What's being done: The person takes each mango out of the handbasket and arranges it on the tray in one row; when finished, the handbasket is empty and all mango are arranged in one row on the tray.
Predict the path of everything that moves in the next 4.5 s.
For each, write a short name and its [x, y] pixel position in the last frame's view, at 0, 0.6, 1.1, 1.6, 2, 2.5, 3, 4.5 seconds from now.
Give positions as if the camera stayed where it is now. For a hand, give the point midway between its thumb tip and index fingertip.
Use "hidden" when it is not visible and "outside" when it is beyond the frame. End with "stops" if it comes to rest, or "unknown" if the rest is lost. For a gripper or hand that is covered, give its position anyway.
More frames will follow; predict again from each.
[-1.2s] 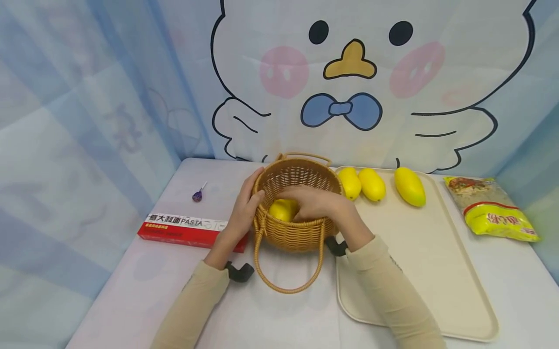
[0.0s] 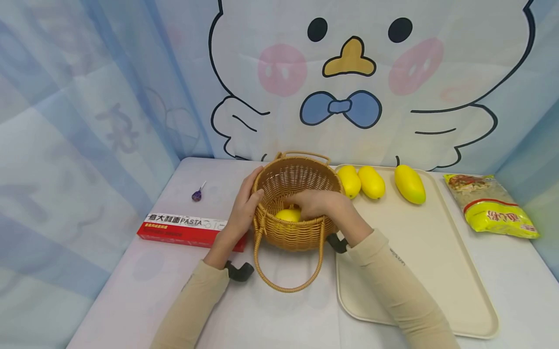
yellow mango: [289, 216] [290, 218] [285, 208] [281, 196] [284, 185] [300, 170] [341, 157] [399, 185]
right hand: [293, 211] [295, 213] [287, 208] [285, 190] [289, 176] [310, 162] [354, 151] [403, 173]

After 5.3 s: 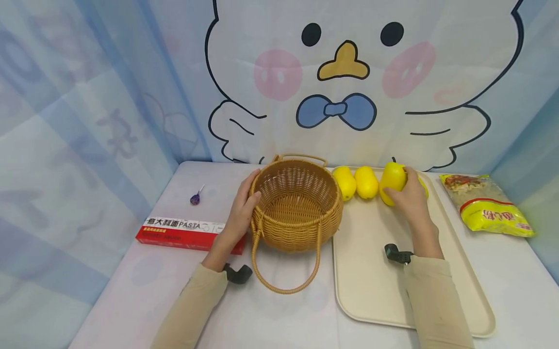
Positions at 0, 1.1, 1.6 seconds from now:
yellow mango: [419, 184] [414, 178] [410, 176]

